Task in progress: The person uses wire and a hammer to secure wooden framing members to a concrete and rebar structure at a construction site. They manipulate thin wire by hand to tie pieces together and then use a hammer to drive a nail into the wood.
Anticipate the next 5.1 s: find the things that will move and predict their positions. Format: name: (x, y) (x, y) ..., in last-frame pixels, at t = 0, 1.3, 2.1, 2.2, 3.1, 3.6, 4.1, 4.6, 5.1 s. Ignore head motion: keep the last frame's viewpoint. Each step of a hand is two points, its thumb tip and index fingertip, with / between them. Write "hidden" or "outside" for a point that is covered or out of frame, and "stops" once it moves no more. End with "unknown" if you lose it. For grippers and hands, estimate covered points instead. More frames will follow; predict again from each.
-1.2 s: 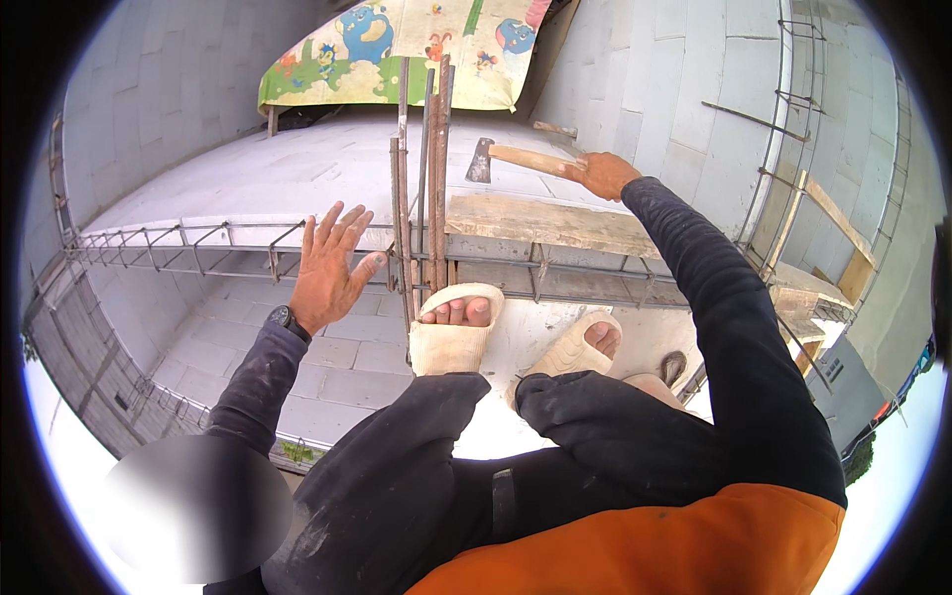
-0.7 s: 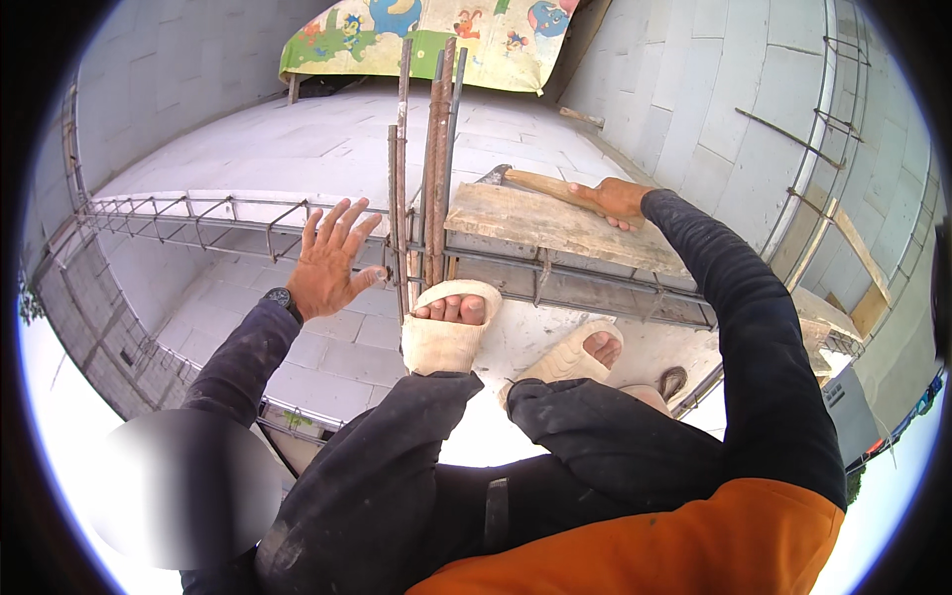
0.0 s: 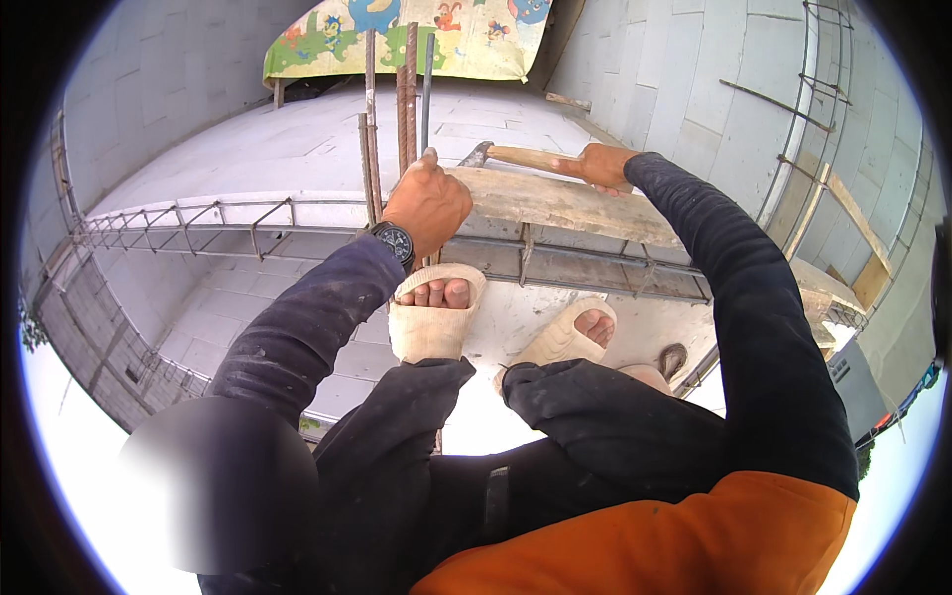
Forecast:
wooden-handled hatchet hammer: (527, 158) (533, 154) (527, 142) (530, 151) (559, 164) (568, 158) (566, 142) (594, 161) (621, 102)
long wooden plank: (577, 205) (583, 204) (583, 201) (582, 204) (583, 204) (595, 203) (593, 204) (587, 200) (641, 160)
left hand: (443, 201)/(442, 197) (439, 196)/(435, 199) (443, 191)/(438, 193) (446, 193)/(438, 199) (447, 194)/(442, 198) (448, 177)/(452, 176) (452, 168)/(455, 169) (449, 173)/(453, 170) (484, 87)/(486, 80)
right hand: (550, 164)/(597, 186) (553, 173)/(602, 183) (557, 169)/(595, 162) (559, 176)/(598, 173) (587, 179)/(623, 175) (593, 170)/(630, 152) (596, 161)/(631, 140) (622, 173)/(659, 167) (662, 116)/(678, 82)

